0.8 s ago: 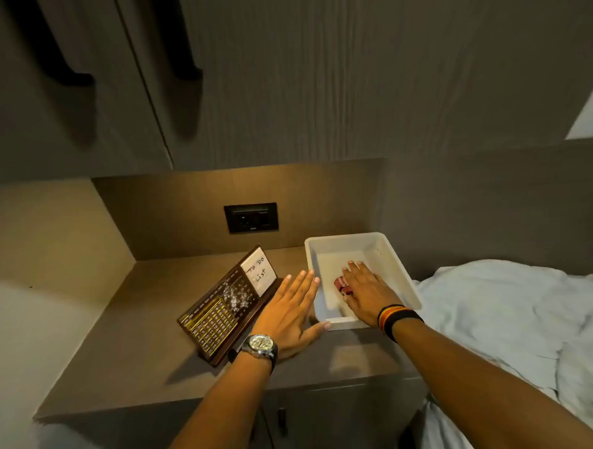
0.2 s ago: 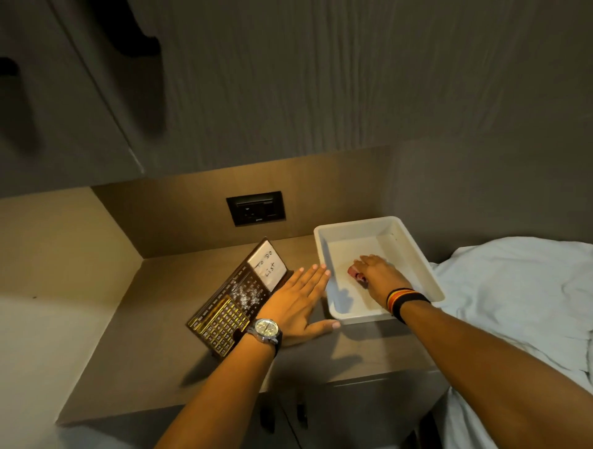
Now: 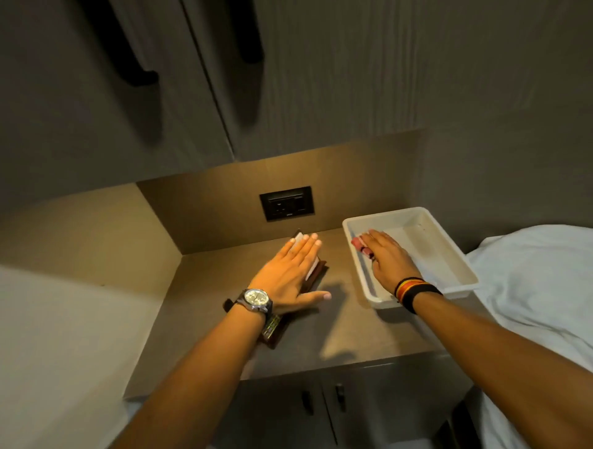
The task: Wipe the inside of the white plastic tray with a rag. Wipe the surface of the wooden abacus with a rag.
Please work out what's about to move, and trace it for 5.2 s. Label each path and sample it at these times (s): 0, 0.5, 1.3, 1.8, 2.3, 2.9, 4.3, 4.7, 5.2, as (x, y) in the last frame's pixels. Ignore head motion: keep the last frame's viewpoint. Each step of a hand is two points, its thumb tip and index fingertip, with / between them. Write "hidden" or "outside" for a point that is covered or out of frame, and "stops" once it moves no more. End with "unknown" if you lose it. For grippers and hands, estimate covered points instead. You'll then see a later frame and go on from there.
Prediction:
red and white striped rag: (361, 245) (288, 265) (291, 288) (304, 276) (316, 276) (302, 299) (302, 298) (294, 303) (392, 238)
brown wooden abacus with white note: (289, 292) (273, 292) (280, 288) (283, 286) (282, 285) (283, 285) (283, 285) (285, 285) (278, 281)
left hand: (331, 293)/(318, 240) (261, 341)/(269, 259) (272, 334)/(268, 259) (275, 331)/(269, 257) (274, 332)/(268, 257) (274, 335)/(268, 258) (275, 333)/(266, 258) (278, 332)/(268, 257) (357, 276)/(334, 234)
right hand: (378, 254)/(365, 233) (301, 278)/(297, 249) (303, 295)/(292, 270) (308, 294)/(299, 269) (304, 310)/(296, 291) (297, 327)/(288, 305) (297, 330)/(290, 298) (307, 322)/(292, 293) (411, 246)/(394, 230)

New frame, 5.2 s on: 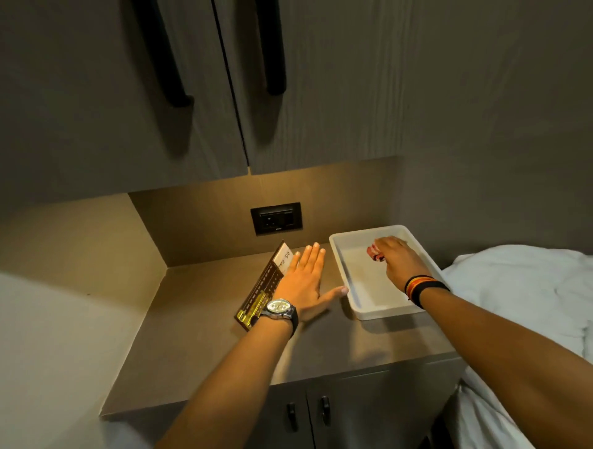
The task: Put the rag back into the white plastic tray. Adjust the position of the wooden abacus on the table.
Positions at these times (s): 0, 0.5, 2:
red and white striped rag: (376, 252) (376, 280) (386, 281)
left hand: (345, 286)/(322, 247) (380, 312)/(354, 279) (220, 282)/(219, 283)
right hand: (393, 260)/(377, 244) (373, 291)/(375, 271) (314, 269)/(308, 266)

